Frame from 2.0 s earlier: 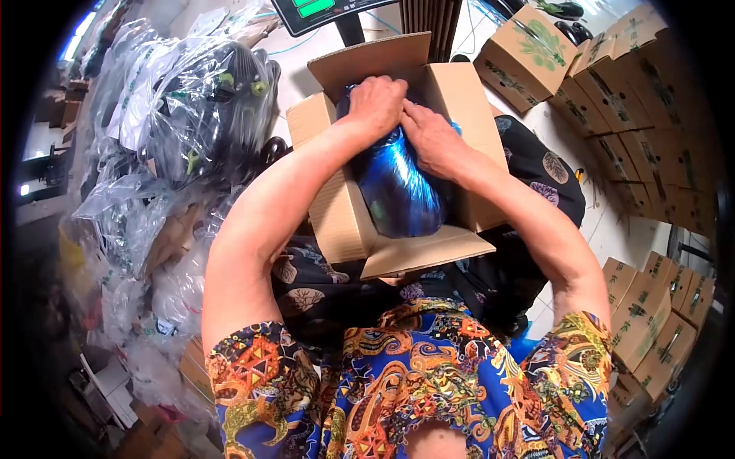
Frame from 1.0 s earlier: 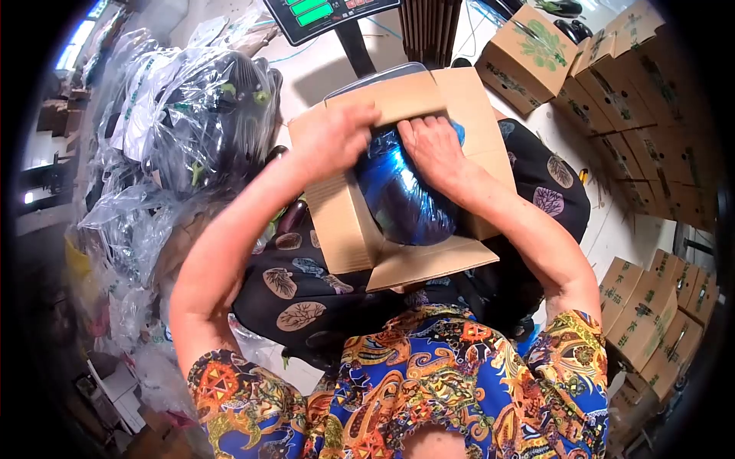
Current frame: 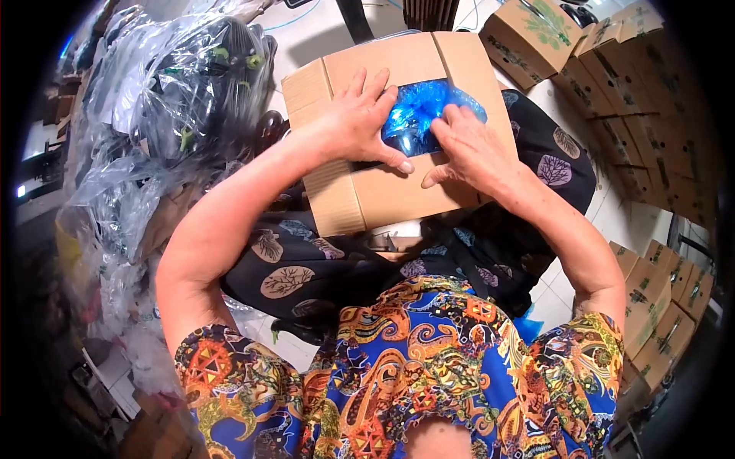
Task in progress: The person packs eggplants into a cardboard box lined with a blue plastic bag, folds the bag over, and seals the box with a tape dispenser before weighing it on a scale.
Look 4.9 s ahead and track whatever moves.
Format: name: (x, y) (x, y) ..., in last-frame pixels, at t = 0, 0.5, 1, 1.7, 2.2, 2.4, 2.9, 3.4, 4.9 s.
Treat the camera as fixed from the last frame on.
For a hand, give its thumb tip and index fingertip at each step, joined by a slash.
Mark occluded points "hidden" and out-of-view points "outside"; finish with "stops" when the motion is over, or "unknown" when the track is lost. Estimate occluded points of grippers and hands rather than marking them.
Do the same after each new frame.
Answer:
cardboard box with green print: (400, 138) (396, 129) (378, 132) (394, 100) (402, 100) (408, 104) (406, 101) (415, 102) (384, 90)
yellow tape dispenser: hidden hidden hidden hidden hidden hidden (525, 152) (525, 152) (522, 64)
left hand: (403, 170)/(391, 85) (403, 171)/(407, 92) (329, 91)/(309, 70) (357, 30)/(342, 22) (403, 52)/(379, 18) (409, 55)/(384, 21) (409, 48)/(383, 19) (420, 55)/(391, 19) (488, 12)/(489, 33)
right hand: (433, 179)/(444, 138) (471, 129)/(484, 118) (408, 143)/(439, 89) (406, 92)/(457, 44) (413, 85)/(456, 41) (417, 81)/(459, 40) (424, 87)/(456, 30) (428, 88)/(443, 18) (509, 101)/(531, 52)

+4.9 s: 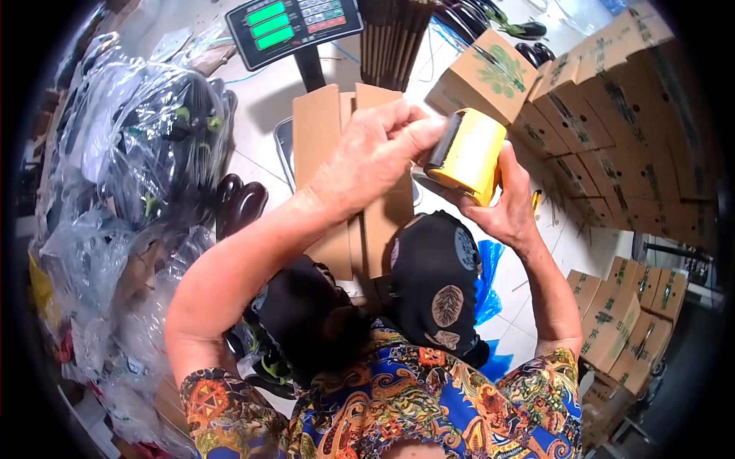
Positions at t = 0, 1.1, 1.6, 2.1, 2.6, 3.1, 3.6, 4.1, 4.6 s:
cardboard box with green print: (350, 189) (350, 189) (350, 189) (350, 189) (350, 189) (350, 189) (350, 189) (350, 189) (334, 184)
yellow tape dispenser: (465, 157) (475, 119) (462, 138) (451, 143) (438, 118) (388, 153) (369, 165) (348, 165) (361, 166)
left hand: (437, 125)/(436, 133) (425, 152)/(405, 83) (401, 140)/(413, 99) (375, 151)/(388, 122) (259, 87)/(289, 71) (320, 131)/(327, 137) (246, 149)/(255, 157) (249, 177)/(256, 184) (299, 173)/(300, 178)
right hand: (451, 193)/(475, 142) (427, 184)/(435, 138) (426, 199)/(423, 135) (417, 202)/(418, 144) (411, 175)/(431, 113) (398, 181)/(396, 126) (394, 188)/(374, 135) (383, 170)/(351, 140) (386, 178)/(357, 139)

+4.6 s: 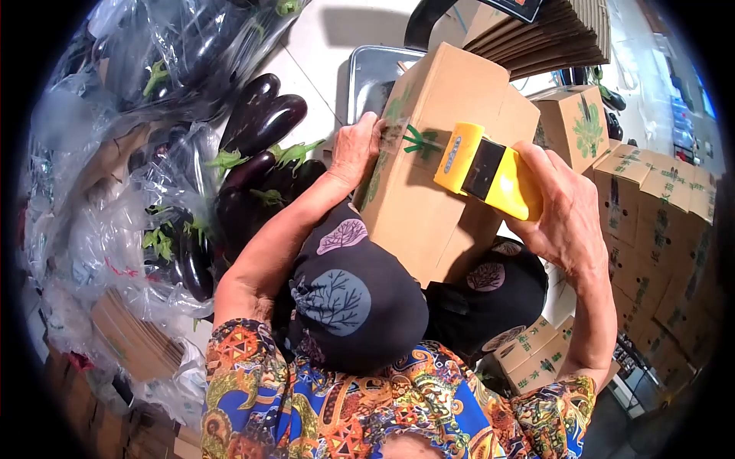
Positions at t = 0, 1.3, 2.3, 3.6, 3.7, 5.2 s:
cardboard box with green print: (436, 166) (444, 178) (433, 168) (426, 133) (426, 133) (436, 121)
yellow tape dispenser: (487, 172) (491, 183) (514, 206) (524, 200) (522, 200) (531, 162)
left hand: (378, 120)/(373, 125) (501, 106)/(509, 83) (413, 120)/(422, 133) (401, 62)/(391, 71) (401, 62)/(392, 75) (431, 46)/(410, 55)
right hand: (517, 208)/(519, 156) (516, 218)/(526, 171) (510, 222)/(522, 200) (525, 222)/(541, 205) (519, 222)/(535, 205) (536, 198)/(560, 180)

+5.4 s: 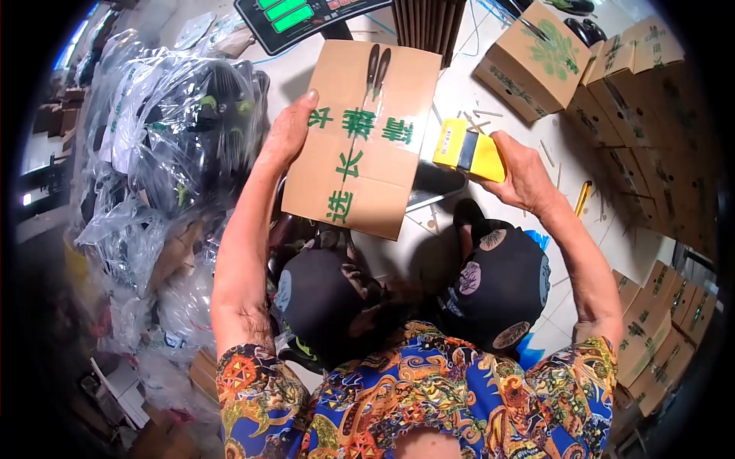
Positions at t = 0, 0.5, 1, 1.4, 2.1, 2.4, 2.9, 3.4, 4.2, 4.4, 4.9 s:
cardboard box with green print: (362, 138) (354, 140) (370, 140) (455, 162) (374, 175) (387, 149) (396, 158) (400, 163) stops
yellow tape dispenser: (469, 151) (498, 187) (451, 154) (584, 120) (433, 117) (538, 145) (501, 161) (447, 143) (390, 163) (359, 159) (330, 150)
left hand: (312, 93)/(321, 102) (311, 91)/(322, 108) (329, 92)/(342, 89) (461, 179)/(479, 131) (302, 178)/(318, 179) (299, 106)/(301, 95) (303, 105)/(304, 101) (337, 105)/(376, 113) (262, 139)/(274, 143) (235, 142)/(246, 149) (271, 144)/(278, 150)
right hand: (479, 174)/(493, 148) (510, 202)/(517, 183) (465, 168)/(471, 155) (598, 109)/(579, 112) (432, 101)/(424, 99) (554, 144)/(522, 114) (514, 149)/(503, 133) (443, 189)/(472, 129) (411, 203)/(423, 150) (387, 197)/(393, 147) (358, 173)/(356, 133)

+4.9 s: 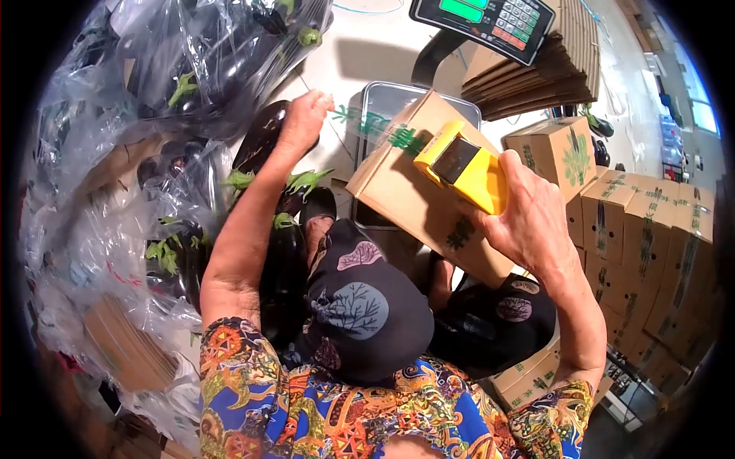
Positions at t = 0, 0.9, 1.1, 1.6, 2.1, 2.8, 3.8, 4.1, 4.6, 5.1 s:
cardboard box with green print: (434, 189) (433, 190) (435, 187) (443, 198) (476, 207) (489, 208) (492, 213) (503, 220) (493, 215) (555, 210)
yellow tape dispenser: (463, 168) (480, 178) (480, 178) (469, 172) (536, 261) (506, 245) (491, 236) (504, 283) stops
left hand: (330, 98)/(329, 108) (396, 107)/(398, 104) (397, 107)/(405, 114) (457, 110)/(438, 81) (446, 100)/(421, 72) (439, 98)/(422, 80) (445, 92)/(426, 85) (429, 96)/(431, 107) (418, 106)/(426, 104) (492, 109)/(494, 130)
right hand: (481, 206)/(506, 176) (467, 203)/(493, 171) (472, 207)/(497, 172) (489, 215)/(510, 177) (540, 284)/(559, 263) (504, 263)/(520, 245) (485, 241)/(492, 229) (535, 221)/(511, 205) (508, 222)/(474, 217) (556, 233)/(535, 231)

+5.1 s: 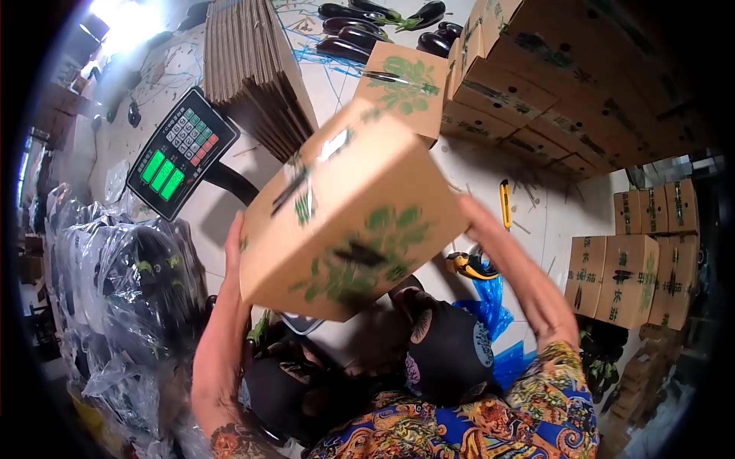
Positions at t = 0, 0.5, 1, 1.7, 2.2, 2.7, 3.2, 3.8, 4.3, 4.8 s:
cardboard box with green print: (350, 212) (392, 70) (398, 64) (408, 62) (408, 59) (410, 47) stops
flattened cardboard box: hidden hidden hidden hidden hidden (277, 64) (284, 71) (289, 138) (368, 177) (569, 326)
left hand: (242, 211)/(273, 206) (320, 109)/(343, 117) (321, 92)/(346, 97) (334, 84)/(346, 88) (338, 83)/(347, 93) (340, 154)/(337, 148) (300, 161)/(300, 153) (307, 195)/(307, 182) (312, 224)/(312, 211) (150, 212)/(152, 177)
right hand: (441, 181)/(426, 200) (452, 92)/(447, 90) (439, 90)/(452, 88) (428, 116)/(463, 99) (424, 113)/(445, 107) (285, 65)/(309, 61) (330, 99)/(348, 99) (334, 187)/(340, 168) (434, 225)/(437, 203) (543, 348)/(538, 332)

